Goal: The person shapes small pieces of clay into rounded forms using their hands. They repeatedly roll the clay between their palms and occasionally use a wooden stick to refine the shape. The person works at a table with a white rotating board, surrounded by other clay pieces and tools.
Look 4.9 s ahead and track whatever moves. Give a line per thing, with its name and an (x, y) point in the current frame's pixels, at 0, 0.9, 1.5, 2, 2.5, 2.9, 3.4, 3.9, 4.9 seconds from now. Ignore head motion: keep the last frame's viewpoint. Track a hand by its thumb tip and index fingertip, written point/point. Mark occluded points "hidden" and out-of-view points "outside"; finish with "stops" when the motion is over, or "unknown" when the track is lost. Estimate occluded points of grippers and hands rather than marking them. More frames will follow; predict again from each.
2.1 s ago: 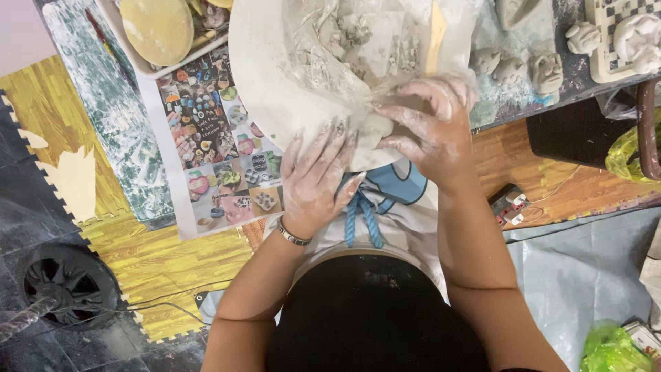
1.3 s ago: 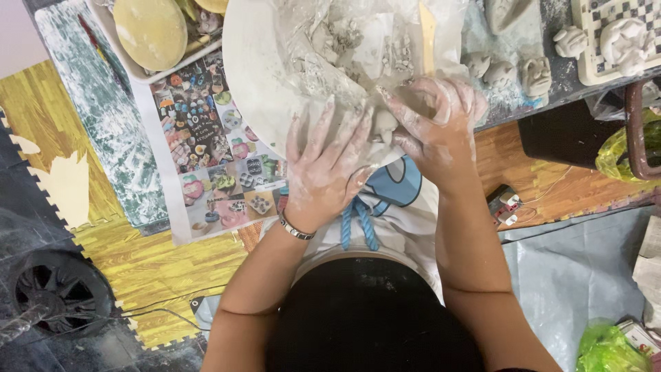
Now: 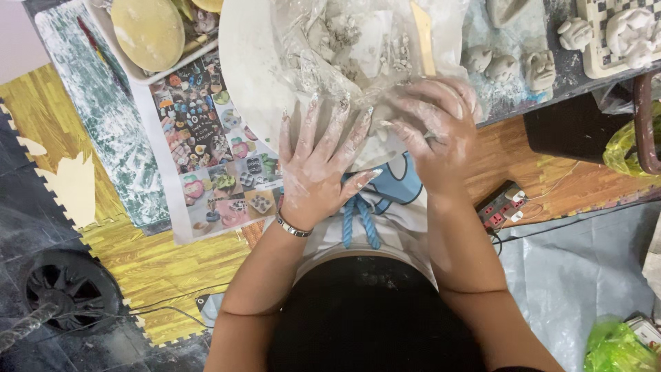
left hand: (377, 172)/(366, 120) (377, 172)/(363, 119) (376, 170)/(362, 121) (377, 173)/(361, 120) (377, 172)/(362, 118) (378, 173)/(361, 115) (379, 173)/(370, 119) (364, 166)/(322, 102) (356, 166)/(328, 107)
right hand: (388, 126)/(397, 102) (385, 118)/(395, 106) (385, 117)/(396, 106) (384, 114)/(394, 106) (391, 110)/(400, 101) (407, 119)/(416, 100) (418, 106)/(426, 87) (375, 60)/(381, 33) (388, 51)/(388, 32)

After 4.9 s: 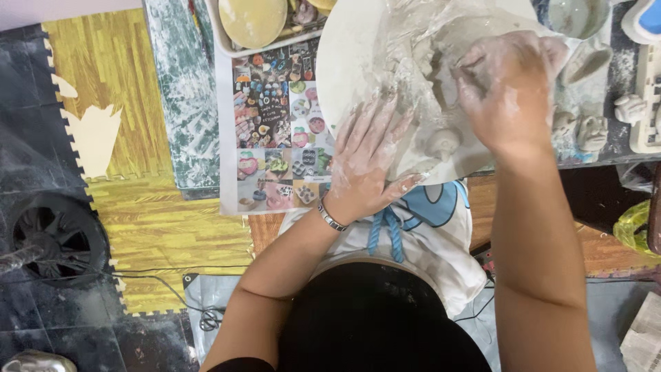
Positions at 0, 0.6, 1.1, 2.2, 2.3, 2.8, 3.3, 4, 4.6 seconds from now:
left hand: (418, 178)/(407, 117) (418, 171)/(414, 122) (419, 172)/(417, 124) (419, 170)/(414, 127) (419, 170)/(413, 127) (418, 171)/(413, 124) (417, 170)/(406, 121) (413, 169)/(395, 112) (430, 176)/(447, 133)
right hand: (466, 80)/(474, 63) (479, 90)/(477, 81) (475, 80)/(486, 80) (489, 95)/(493, 74) (486, 100)/(489, 81) (492, 127)/(515, 120) (466, 100)/(470, 70) (472, 89)/(495, 55) (452, 182)/(471, 175)

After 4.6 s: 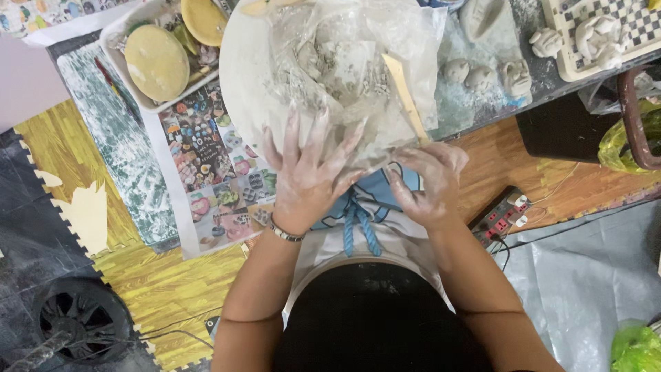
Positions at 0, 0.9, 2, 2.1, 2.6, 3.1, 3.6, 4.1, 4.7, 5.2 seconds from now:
wooden sculpting knife: (406, 99) (406, 99) (406, 99) (406, 99) (406, 99) (406, 99) (406, 99) (423, 90) (390, 55) (387, 76)
clear plastic bag of clay: (351, 62) (351, 62) (351, 62) (351, 62) (351, 62) (351, 62) (351, 62) (357, 69) (352, 74) (354, 79)
left hand: (365, 171)/(360, 129) (363, 171)/(357, 127) (366, 169)/(357, 126) (366, 169)/(357, 126) (368, 176)/(361, 137) (356, 193)/(353, 193) (305, 146)/(282, 129) (352, 111)/(307, 55) (342, 107)/(320, 41) (339, 109)/(329, 37)
right hand: (391, 170)/(400, 160) (379, 176)/(383, 168) (384, 169)/(390, 158) (380, 173)/(384, 160) (395, 173)/(399, 156) (383, 211)/(393, 183) (427, 145)/(450, 135) (457, 115)/(466, 113) (392, 52)/(389, 41) (401, 81)/(384, 86)

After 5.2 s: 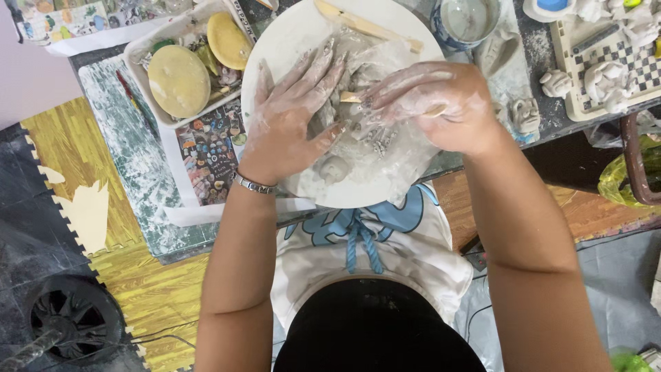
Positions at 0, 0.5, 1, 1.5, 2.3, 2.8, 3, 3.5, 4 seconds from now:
wooden sculpting knife: (395, 103) (383, 107) (370, 115) (391, 62) (354, 123) (378, 107) (387, 90) (391, 58) hidden
left hand: (345, 130)/(340, 62) (341, 134)/(341, 63) (334, 136)/(339, 62) (341, 128)/(339, 61) (346, 132)/(340, 57) (343, 137)/(338, 61) (343, 135)/(339, 61) (348, 133)/(336, 59) (348, 145)/(331, 73)
right hand: (408, 110)/(391, 114) (386, 112)/(371, 102) (372, 109)/(359, 109) (383, 60)/(389, 66) (358, 131)/(346, 130) (372, 115)/(367, 117) (394, 91)/(381, 92) (378, 65)/(382, 62) (315, 95)/(319, 98)

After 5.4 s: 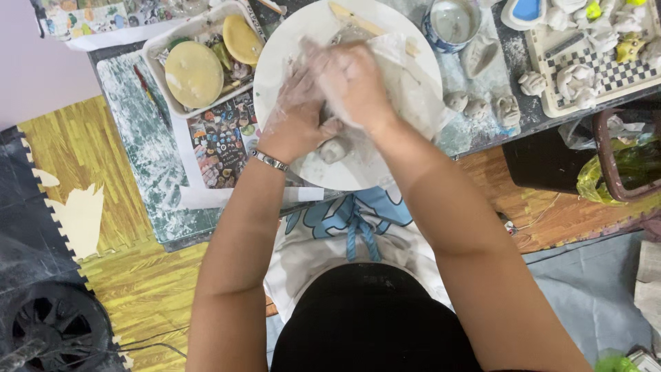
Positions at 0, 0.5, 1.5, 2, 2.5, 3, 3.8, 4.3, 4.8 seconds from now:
wooden sculpting knife: hidden (376, 56) (355, 101) (376, 64) (369, 72) hidden hidden (377, 61) (377, 61)
left hand: (341, 123)/(337, 74) (353, 122)/(345, 58) (349, 121)/(341, 59) (349, 120)/(345, 57) (351, 120)/(343, 61) (341, 124)/(345, 76) (351, 125)/(344, 65) stops
right hand: (317, 59)/(318, 70) outside/(396, 7) (349, 134)/(375, 140) (398, 10)/(397, 34) (386, 17)/(383, 28) (324, 100)/(322, 101) unknown

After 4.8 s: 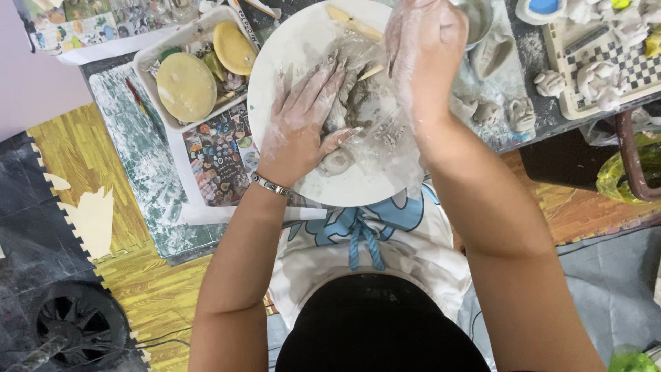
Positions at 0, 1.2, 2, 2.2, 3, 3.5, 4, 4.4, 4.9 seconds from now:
wooden sculpting knife: (378, 69) (371, 78) hidden hidden (346, 107) (388, 80) (405, 57) (381, 48) (381, 48)
left hand: (353, 136)/(339, 71) (352, 135)/(341, 68) (341, 135)/(342, 93) (340, 129)/(341, 89) (334, 133)/(340, 91) (351, 137)/(342, 76) (355, 138)/(336, 71) (338, 179)/(318, 122) (362, 205)/(338, 156)
right hand: outside/(411, 33) (403, 15)/(396, 37) (297, 143)/(314, 139) (286, 150)/(303, 146) (276, 168)/(287, 160) (423, 3)/(425, 42) (439, 11)/(443, 11) (408, 102)/(411, 82) (367, 117)/(363, 89)

